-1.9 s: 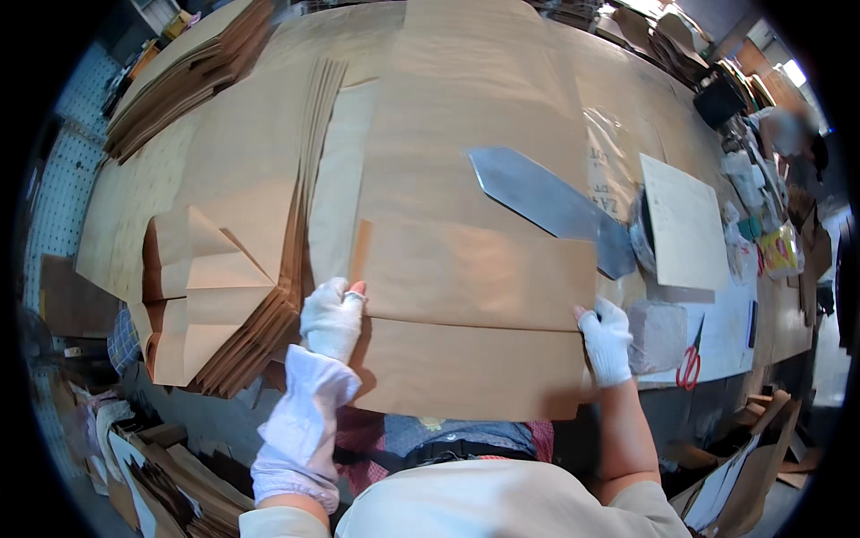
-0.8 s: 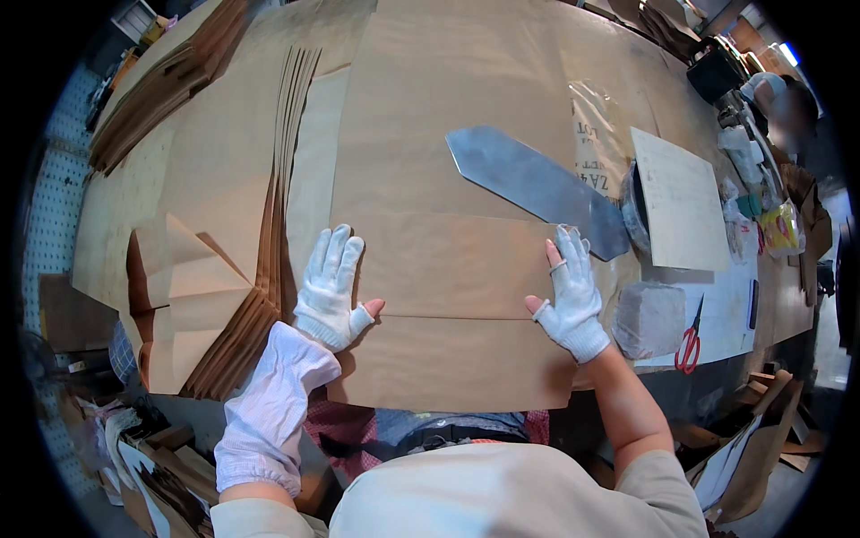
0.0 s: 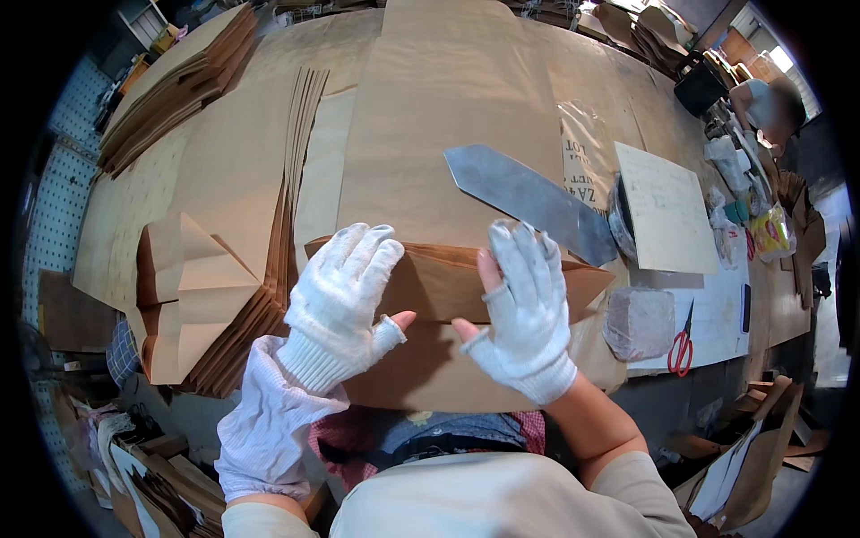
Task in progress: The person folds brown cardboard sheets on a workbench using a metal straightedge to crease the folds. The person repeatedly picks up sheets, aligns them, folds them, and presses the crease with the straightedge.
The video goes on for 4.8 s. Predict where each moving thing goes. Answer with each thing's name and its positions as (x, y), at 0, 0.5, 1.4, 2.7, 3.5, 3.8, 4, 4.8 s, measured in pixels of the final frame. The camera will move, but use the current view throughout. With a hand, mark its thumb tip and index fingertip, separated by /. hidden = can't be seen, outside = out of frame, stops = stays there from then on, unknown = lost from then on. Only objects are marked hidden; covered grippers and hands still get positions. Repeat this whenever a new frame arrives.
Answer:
pointed metal straightedge plate: (532, 198) (532, 198) (532, 198) (519, 187) (450, 314) (436, 314) (441, 311) (451, 313)
brown paper bag sheet: (451, 188) (469, 198) (462, 211) (445, 217) (443, 210) (443, 210) (443, 210) (464, 208)
left hand: (402, 316)/(394, 245) (407, 280)/(413, 262) (463, 288)/(463, 241) (405, 356)/(399, 294) (380, 362)/(348, 313) (384, 366)/(380, 325) (382, 363)/(378, 319) (387, 346)/(394, 336)
right hand: (469, 329)/(479, 254) (574, 360)/(558, 312) (510, 339)/(525, 288) (551, 225)/(571, 197) (504, 288)/(511, 288) (493, 283)/(501, 282) (483, 292)/(490, 275) (523, 355)/(522, 346)

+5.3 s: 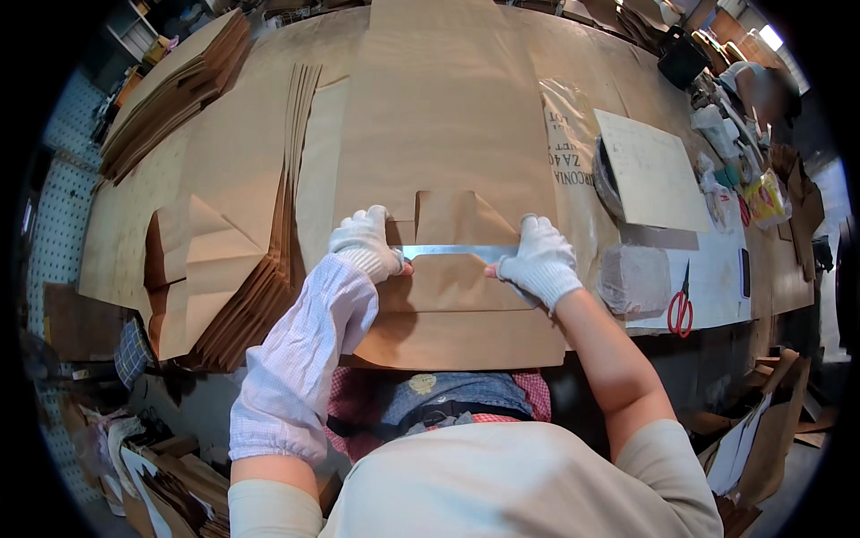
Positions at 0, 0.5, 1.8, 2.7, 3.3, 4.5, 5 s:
brown paper bag sheet: (446, 175) (441, 176) (211, 177) (237, 175) stops
brown paper bag sheet: hidden hidden (405, 146) (405, 146) (449, 184) (446, 182) (436, 171)
left hand: (405, 272)/(381, 224) (433, 320)/(450, 257) (125, 264)/(127, 264) (356, 275)/(355, 236) (356, 273)/(357, 237) (342, 281)/(348, 255) (320, 295)/(338, 269)
right hand: (494, 273)/(524, 232) (469, 315)/(469, 261) (275, 225)/(267, 208) (560, 264)/(561, 267) (561, 266)/(560, 266) (565, 270)/(557, 272) (544, 292)/(544, 282)

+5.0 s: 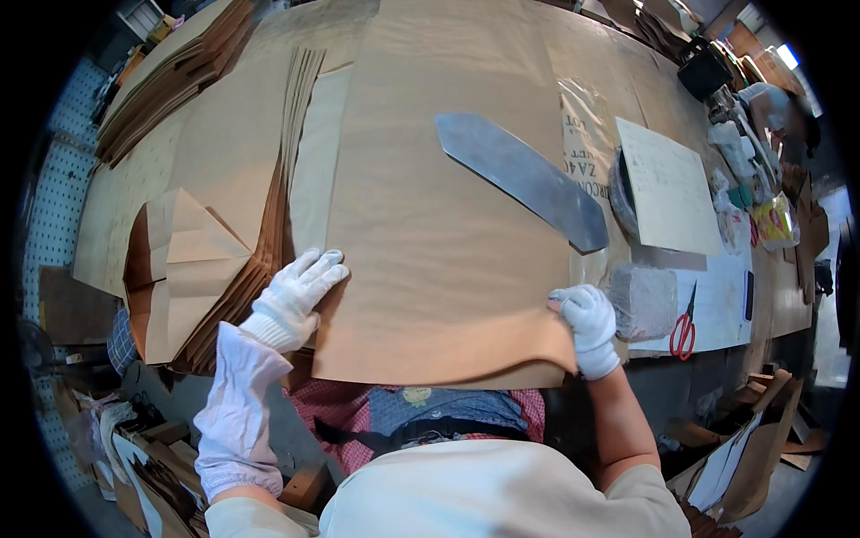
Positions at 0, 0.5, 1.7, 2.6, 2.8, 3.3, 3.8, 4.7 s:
brown paper bag sheet: (451, 182) (438, 162) (452, 162) (453, 169) (471, 189) (473, 186) (451, 187) (442, 189)
left hand: (318, 304)/(338, 278) (341, 254)/(330, 270) (398, 272)/(379, 209) (396, 192)/(403, 162) (401, 331)/(404, 303) (503, 307)/(508, 268) (462, 250)/(459, 208) (391, 328)/(390, 268)
right hand: (553, 311)/(554, 302) (563, 280)/(572, 285) (528, 286)/(541, 233) (452, 355)/(452, 334) (615, 324)/(577, 281) (572, 299)/(552, 259) (504, 318)/(518, 264) (474, 274)/(487, 219)

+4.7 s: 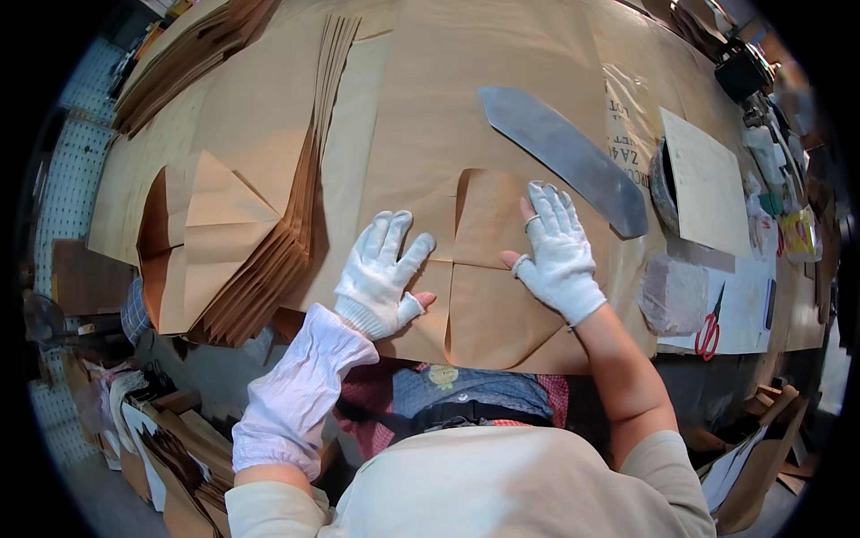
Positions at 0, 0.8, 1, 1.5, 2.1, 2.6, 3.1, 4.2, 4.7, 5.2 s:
pointed metal straightedge plate: (567, 155) (488, 272) (466, 268) (478, 259) (478, 257) (560, 134) stops
brown paper bag sheet: (486, 161) (483, 150) (483, 150) (483, 150) (483, 140) (482, 136) (481, 144) (384, 121) (246, 176) (227, 151)
left hand: (423, 303)/(427, 240) (404, 302)/(368, 243) (411, 320)/(402, 270) (405, 319)/(405, 273) (403, 307)/(415, 280) (422, 251)/(398, 201) (445, 300)/(467, 237) (221, 179)/(227, 165) (167, 295)/(158, 293) (293, 271)/(277, 223)
right hand: (511, 252)/(529, 197) (560, 257)/(567, 250) (542, 249)/(550, 243) (500, 270)/(506, 228) (542, 289)/(533, 274) (536, 267)/(568, 220) (515, 293)/(516, 245) (513, 219)/(514, 207) (269, 260)/(262, 244) (589, 249)/(600, 231)

